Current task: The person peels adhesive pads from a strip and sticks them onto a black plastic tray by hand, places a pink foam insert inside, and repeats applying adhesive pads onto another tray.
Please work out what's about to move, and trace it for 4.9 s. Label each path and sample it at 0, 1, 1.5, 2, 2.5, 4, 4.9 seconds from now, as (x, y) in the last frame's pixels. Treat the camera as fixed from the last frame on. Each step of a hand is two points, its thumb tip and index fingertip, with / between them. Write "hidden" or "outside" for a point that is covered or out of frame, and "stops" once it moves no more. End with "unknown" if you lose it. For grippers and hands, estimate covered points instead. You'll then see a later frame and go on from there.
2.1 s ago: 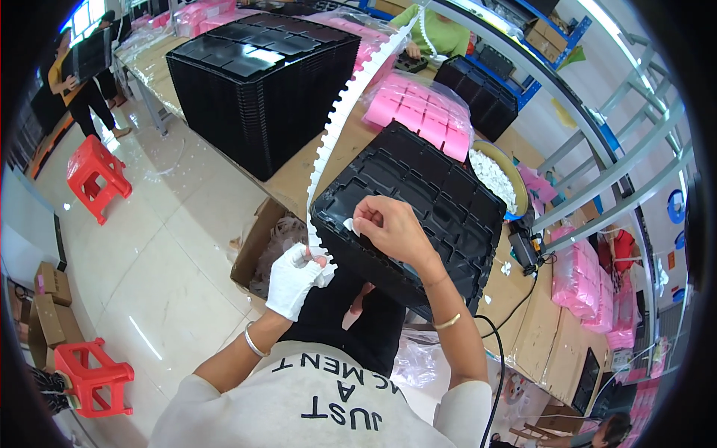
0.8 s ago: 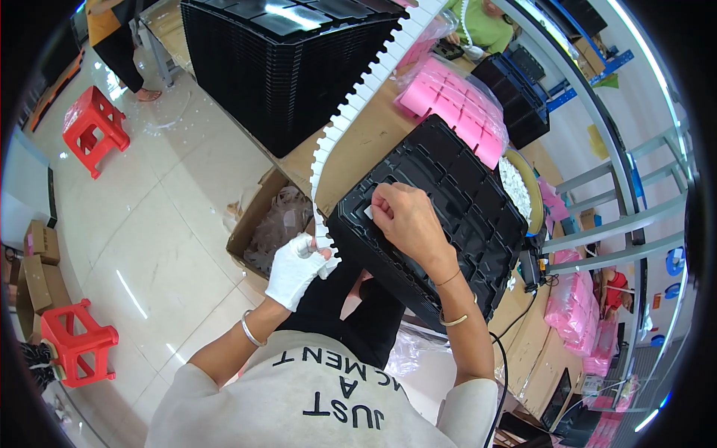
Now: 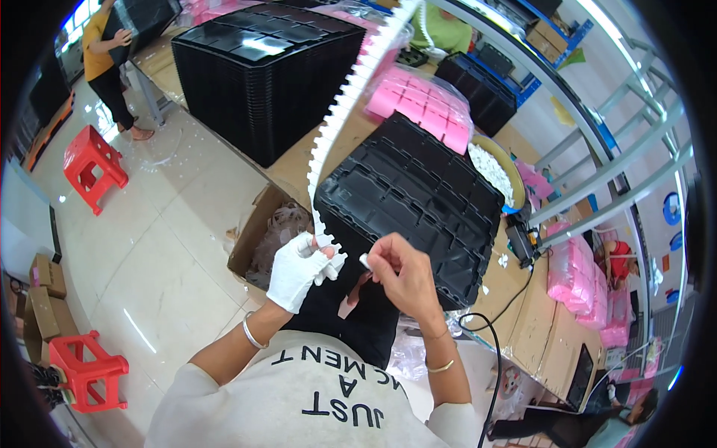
white notched strip of adhesive pads: (339, 116) (340, 148) (361, 149) (344, 135) (333, 141) (360, 46) (364, 41)
small white adhesive pad: hidden (427, 293) (459, 284) (457, 283) (455, 284) hidden hidden
left hand: (333, 249)/(329, 249) (394, 280)/(389, 273) (381, 298)/(377, 295) (379, 297)/(376, 292) (378, 297)/(375, 292) (413, 214)/(407, 208) (333, 244)/(337, 247)
right hand: (373, 259)/(376, 258) (440, 301)/(443, 299) (472, 284)/(472, 281) (466, 278)/(467, 276) (464, 279)/(466, 278) (512, 183)/(508, 184) (349, 265)/(352, 261)

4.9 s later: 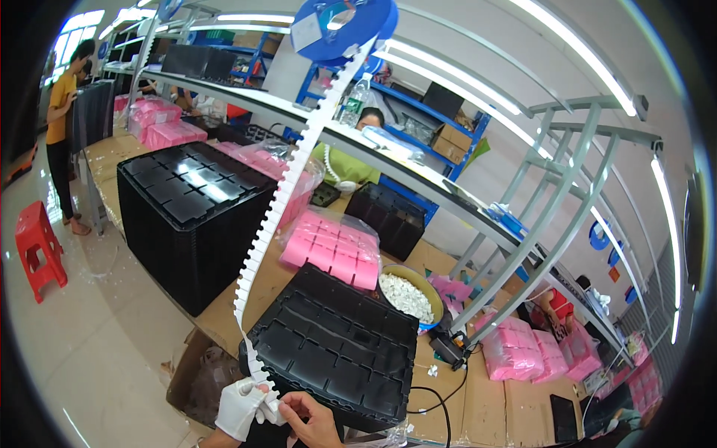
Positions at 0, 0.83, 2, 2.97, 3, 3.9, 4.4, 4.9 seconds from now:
white notched strip of adhesive pads: (280, 202) (196, 223) (271, 263) (353, 179) (337, 174) (295, 214) (318, 226) (306, 223)
left hand: (266, 388)/(271, 389) (204, 356)/(205, 358) (236, 320)/(243, 312) (396, 342)/(401, 340) (396, 339)/(401, 339) (394, 319)/(395, 320) stops
right hand: (283, 405)/(285, 401) (415, 326)/(415, 323) (346, 342)/(330, 351) (426, 354)/(428, 353) (428, 351)/(430, 351) (406, 326)/(417, 328) (418, 325)/(421, 326) (411, 316)/(410, 314)

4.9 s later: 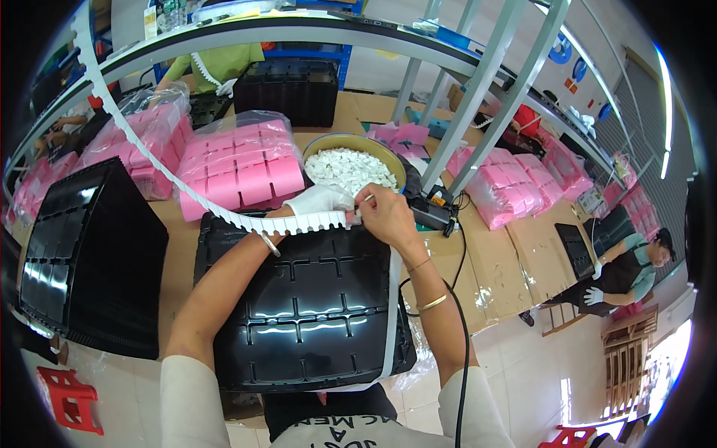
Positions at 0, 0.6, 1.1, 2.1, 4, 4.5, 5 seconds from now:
white notched strip of adhesive pads: (168, 176) (178, 176) (197, 166) (170, 191) (92, 187) stops
left hand: (344, 221)/(346, 221) (351, 213)/(350, 219) (351, 214)/(348, 220) (332, 207)/(339, 210) (138, 413)/(122, 403) (191, 218)/(182, 204) (193, 191)/(189, 189)
right hand: (364, 205)/(362, 203) (357, 207)/(357, 194) (382, 202)/(376, 199) (360, 194)/(356, 189) (294, 177)/(290, 169) (305, 190)/(289, 174) (294, 179)/(288, 175)

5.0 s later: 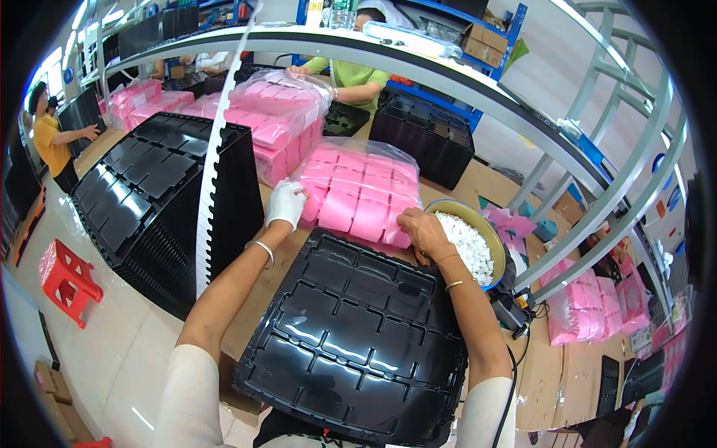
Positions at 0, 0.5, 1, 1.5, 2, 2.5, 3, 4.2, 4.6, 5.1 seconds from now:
black plastic tray: (361, 334) (361, 334) (361, 334) (361, 334) (361, 334) (361, 334) (364, 326) (375, 347) (377, 371) (82, 168)
pink foam insert: (353, 199) (358, 218) (369, 352) (383, 388) (383, 390) (377, 374) (371, 339) (379, 412) outside hidden
left hand: (303, 194)/(300, 190) (305, 193)/(303, 198) (273, 303)/(274, 263) (259, 361)/(268, 342) (263, 363)/(271, 349) (313, 284)/(297, 248) (324, 247)/(312, 224) (281, 401)/(268, 339) (288, 404)/(287, 389) (53, 235)/(55, 229)
right hand: (404, 228)/(401, 222) (431, 226)/(431, 224) (442, 360)/(445, 352) (436, 404)/(437, 401) (442, 402)/(444, 399) (445, 343)/(460, 319) (452, 292)/(475, 276) (435, 424)/(452, 379) outside/(534, 419) (385, 256)/(386, 222)

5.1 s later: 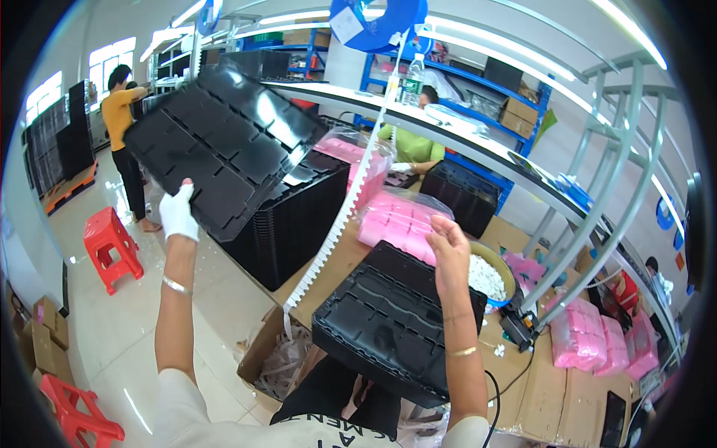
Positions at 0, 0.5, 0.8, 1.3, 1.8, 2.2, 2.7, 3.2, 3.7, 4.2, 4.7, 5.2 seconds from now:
white notched strip of adhesive pads: (363, 174) (363, 174) (363, 174) (323, 207) (293, 233) (328, 207) (306, 221) (335, 232) (326, 210) (359, 203) (342, 208) (343, 225)
black plastic tray: (226, 148) (273, 168) (267, 169) stops
small white adhesive pad: hidden hidden hidden hidden hidden (359, 272) (388, 260) (388, 262) (372, 288) (393, 260) stops
left hand: (191, 178)/(188, 177) (231, 186)/(203, 180) (232, 196)/(210, 186) (281, 324)/(283, 318) (283, 314)/(287, 318) (281, 334)/(278, 339) (267, 365)/(262, 367) (277, 355)/(276, 355) (286, 342)/(286, 340) (293, 350)/(293, 350) stops
right hand: (430, 236)/(432, 219) (320, 184)/(321, 170) (331, 203)/(326, 180) (297, 288)/(289, 286) (297, 332)/(299, 328) (368, 273)/(370, 271) (393, 258)/(395, 256) (394, 257)/(394, 256) (383, 285)/(384, 283) (399, 257)/(398, 253) (393, 257)/(401, 249) (398, 254)/(399, 252)

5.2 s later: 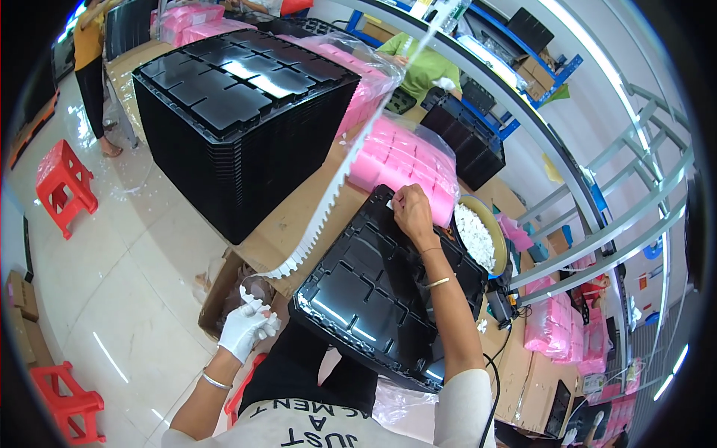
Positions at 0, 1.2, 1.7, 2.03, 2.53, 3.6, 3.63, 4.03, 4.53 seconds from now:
white notched strip of adhesive pads: (345, 166) (334, 181) (339, 177) (361, 183) (337, 180) (320, 214) (320, 213) (317, 233) (319, 244)
left hand: (268, 315)/(266, 311) (296, 339)/(297, 338) (284, 315)/(283, 310) (293, 300)/(289, 286) (322, 291)/(299, 262) (275, 323)/(276, 320) (274, 325)/(275, 322) (306, 357)/(306, 346) (338, 375)/(333, 373)
right hand: (398, 200)/(400, 199) (332, 349)/(332, 344) (338, 292)/(338, 290) (329, 292)/(329, 289) (335, 289)/(335, 282) (335, 312)/(330, 305) (335, 316)/(329, 310) (355, 382)/(340, 386) (366, 403)/(371, 400)

